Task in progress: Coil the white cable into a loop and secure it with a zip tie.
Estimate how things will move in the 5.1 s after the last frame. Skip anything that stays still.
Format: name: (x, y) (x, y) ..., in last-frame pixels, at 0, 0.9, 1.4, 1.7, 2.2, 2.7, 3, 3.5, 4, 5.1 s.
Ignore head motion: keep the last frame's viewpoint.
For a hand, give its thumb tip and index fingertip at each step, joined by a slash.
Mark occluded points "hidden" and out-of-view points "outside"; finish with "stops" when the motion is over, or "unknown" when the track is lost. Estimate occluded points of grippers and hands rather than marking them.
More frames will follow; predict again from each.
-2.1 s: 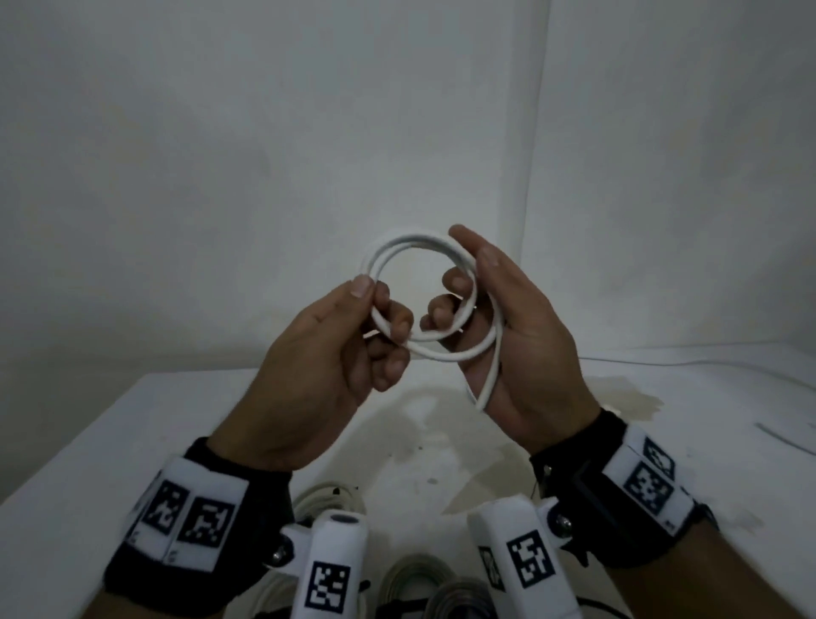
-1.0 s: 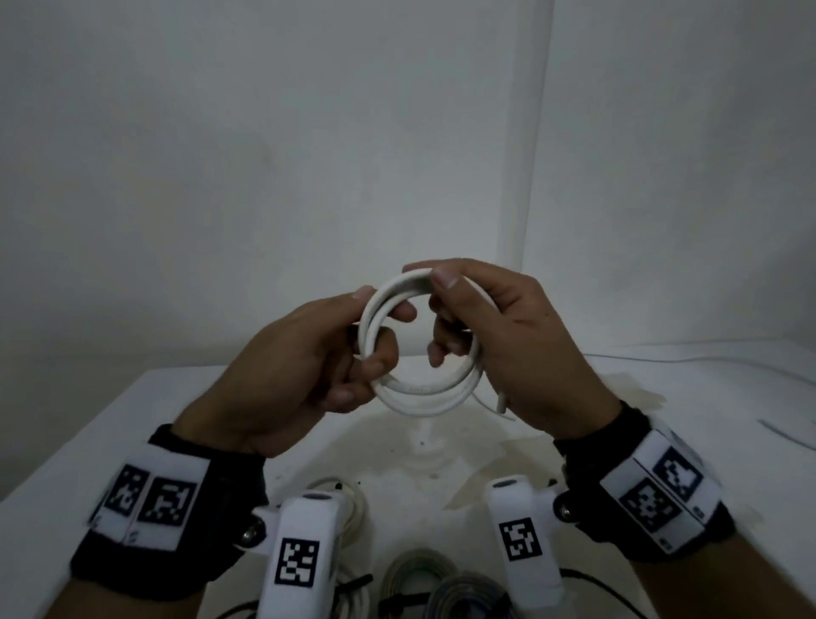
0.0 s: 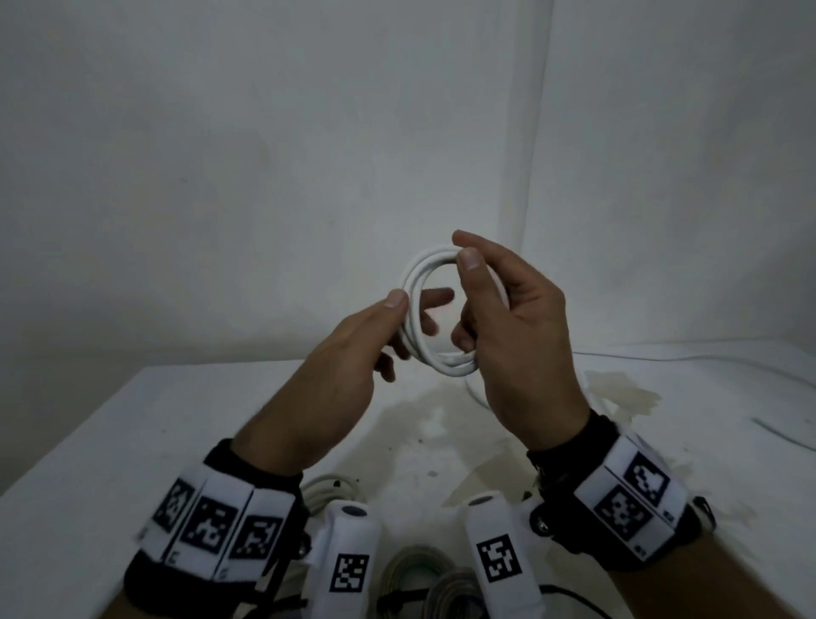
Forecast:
short white cable: (451, 311) (431, 334) (416, 281) (431, 309) (507, 381) (564, 474) (580, 489) (568, 457) (527, 426) (445, 377)
black zip tie: hidden hidden hidden hidden hidden outside outside (653, 392) (550, 402) (486, 360)
left hand: (392, 288)/(444, 316) (381, 305)/(410, 325) (373, 281)/(395, 299) (393, 291)/(441, 307) (473, 338)/(504, 316) (538, 398)/(558, 399) (562, 412)/(579, 410) (552, 383)/(566, 377) (514, 348)/(540, 368) (443, 315)/(465, 301)
right hand: (472, 253)/(452, 239) (438, 273)/(418, 255) (475, 254)/(447, 233) (477, 255)/(442, 249) (554, 337)/(507, 325) (669, 474)/(641, 501) (761, 605)/(761, 580) (665, 339)/(666, 327) (558, 333)/(551, 311) (523, 310)/(512, 307)

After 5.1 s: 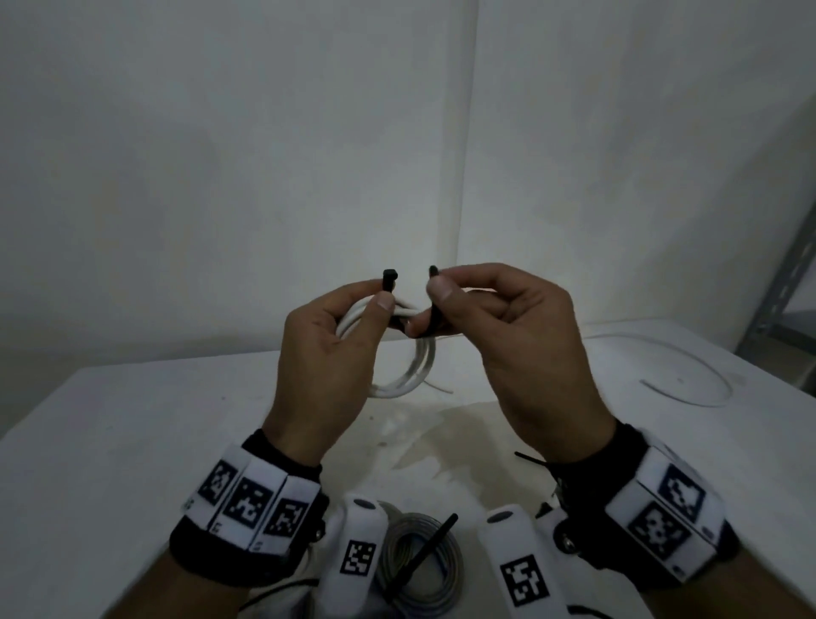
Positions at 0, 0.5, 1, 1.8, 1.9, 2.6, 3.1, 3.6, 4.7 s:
short white cable: (386, 347) (390, 343) (396, 347) (397, 370) (394, 376) (397, 335) (387, 348) (307, 412) (165, 557)
black zip tie: (411, 323) (415, 319) (424, 309) (424, 319) (417, 330) (400, 308) (397, 344) (305, 400) hidden
long white cable: (599, 336) (599, 336) (599, 336) (599, 336) (599, 336) (599, 336) (599, 336) (599, 336) (566, 340)
left hand: (383, 297)/(401, 284) (398, 301)/(405, 270) (406, 310)/(419, 291) (408, 310)/(403, 315) (405, 311)/(397, 323) (355, 263)/(385, 283) (385, 315)/(396, 356) (287, 373)/(304, 407) (207, 508)/(192, 514)
right hand: (444, 289)/(437, 288) (430, 291)/(425, 300) (430, 301)/(437, 279) (438, 286)/(418, 283) (431, 302)/(421, 326) (421, 307)/(403, 330) (399, 337)/(420, 376) (342, 396)/(331, 413) (420, 355)/(422, 363)

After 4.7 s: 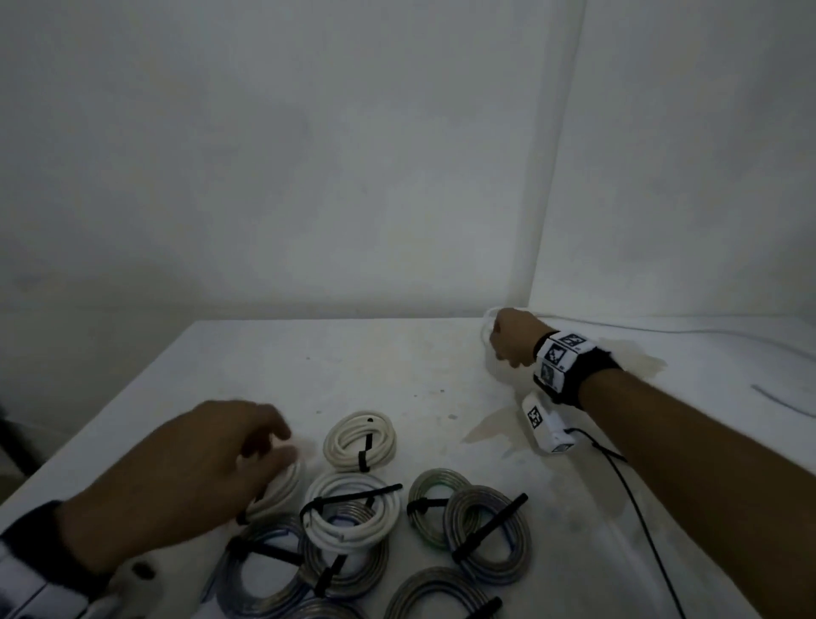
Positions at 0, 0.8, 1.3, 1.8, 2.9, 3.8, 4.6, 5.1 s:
short white cable: (272, 485) (298, 476) stops
long white cable: (663, 332) (680, 303) (525, 270) (408, 278) (441, 265) (438, 255) (449, 252) (460, 249)
left hand: (306, 450)/(292, 454) (567, 267)/(585, 266) (480, 233)/(488, 256) (374, 267)/(379, 296) (405, 251)/(436, 255) (394, 247)/(419, 256) (414, 252)/(438, 262) (440, 269)/(456, 267)
right hand: (494, 334)/(496, 343) (682, 306)/(647, 307) (497, 255)/(501, 250) (427, 228)/(429, 238) (479, 234)/(440, 253) (477, 236)/(450, 271) (481, 232)/(462, 265) (494, 220)/(465, 253)

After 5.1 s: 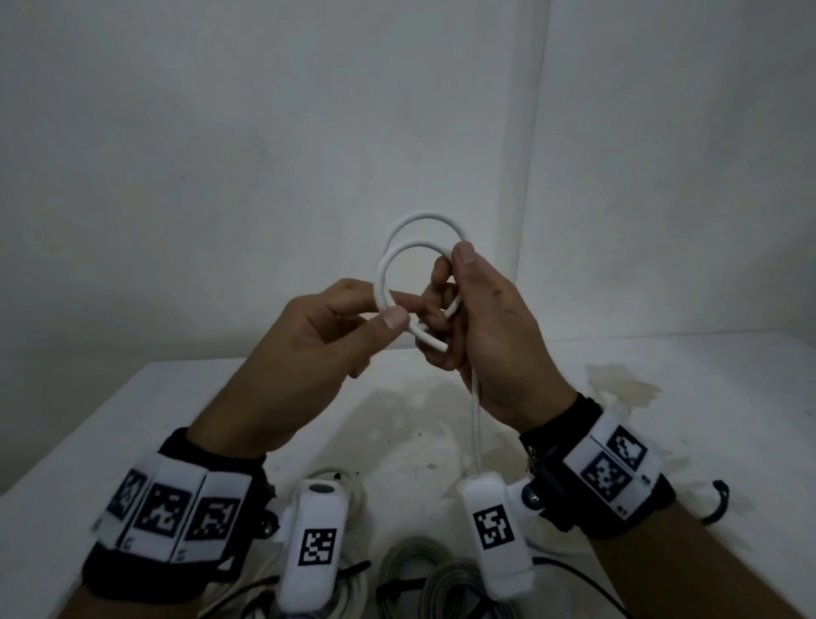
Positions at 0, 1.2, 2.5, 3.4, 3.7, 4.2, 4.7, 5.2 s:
long white cable: (423, 281) (399, 291) (395, 286) (386, 323) (389, 295) (392, 307) (396, 282) (401, 269)
left hand: (396, 308)/(417, 304) (382, 289)/(400, 330) (348, 274)/(370, 314) (349, 279)/(376, 321) (339, 271)/(366, 306) (350, 280)/(377, 314) (345, 274)/(373, 294) (354, 273)/(385, 293)
right hand: (459, 247)/(429, 286) (440, 263)/(413, 296) (443, 260)/(406, 298) (421, 287)/(394, 308) (427, 280)/(395, 289) (432, 278)/(403, 292) (443, 260)/(413, 270) (452, 255)/(417, 288)

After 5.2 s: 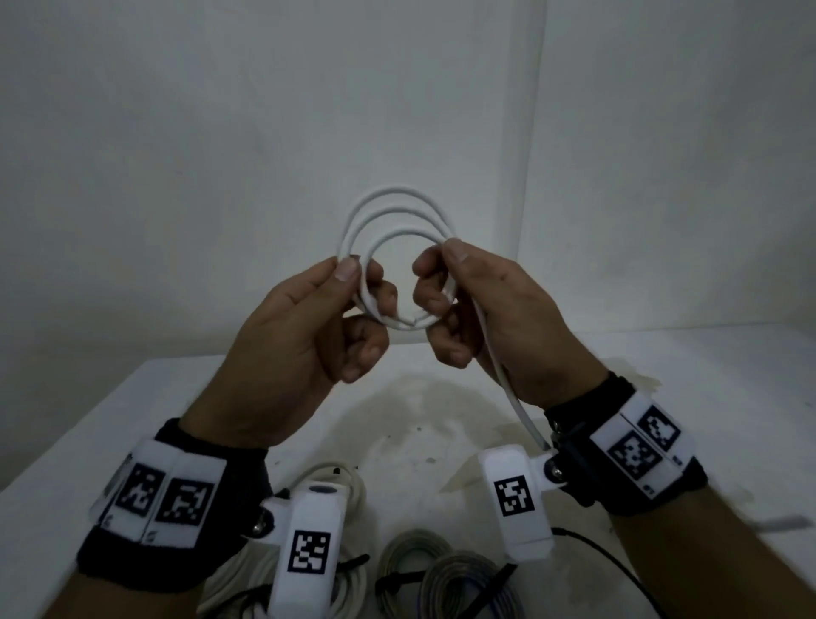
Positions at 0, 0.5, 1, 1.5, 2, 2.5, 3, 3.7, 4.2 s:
long white cable: (398, 260) (411, 274) (415, 267) (419, 260) (413, 268) (399, 249) (428, 270) (388, 234) (391, 247)
left hand: (350, 264)/(382, 284) (398, 302)/(423, 294) (360, 275)/(428, 285) (405, 314)/(422, 297) (394, 298)/(416, 301) (376, 280)/(404, 275) (380, 272)/(457, 299) (358, 263)/(395, 277) (354, 260)/(387, 291)
right hand: (449, 246)/(414, 279) (464, 229)/(442, 300) (466, 229)/(440, 280) (465, 225)/(445, 279) (461, 229)/(442, 285) (463, 224)/(430, 267) (480, 215)/(448, 273) (449, 231)/(416, 254) (447, 230)/(415, 267)

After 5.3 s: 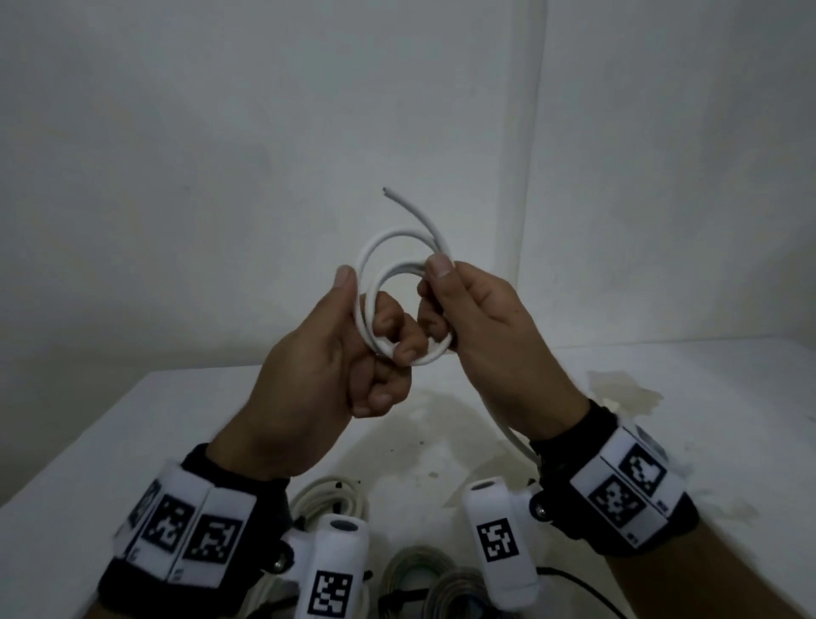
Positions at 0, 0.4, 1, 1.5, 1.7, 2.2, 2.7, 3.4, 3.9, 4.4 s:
long white cable: (405, 295) (404, 303) (369, 308) (361, 308) (363, 310) (381, 322) (385, 370) (377, 336) (382, 339) (350, 318)
left hand: (346, 270)/(382, 335) (336, 261)/(365, 325) (300, 263)/(330, 285) (313, 259)/(346, 295) (320, 260)/(353, 295) (346, 278)/(383, 319) (371, 311)/(397, 353) (361, 303)/(389, 289) (365, 314)/(393, 288) (326, 283)/(353, 259)
right hand: (438, 260)/(417, 302) (452, 251)/(428, 243) (432, 307)/(424, 312) (422, 291)/(400, 284) (406, 299)/(393, 265) (486, 244)/(478, 253) (405, 315)/(389, 285) (428, 284)/(423, 295) (414, 290)/(408, 282) (430, 251)/(440, 243)

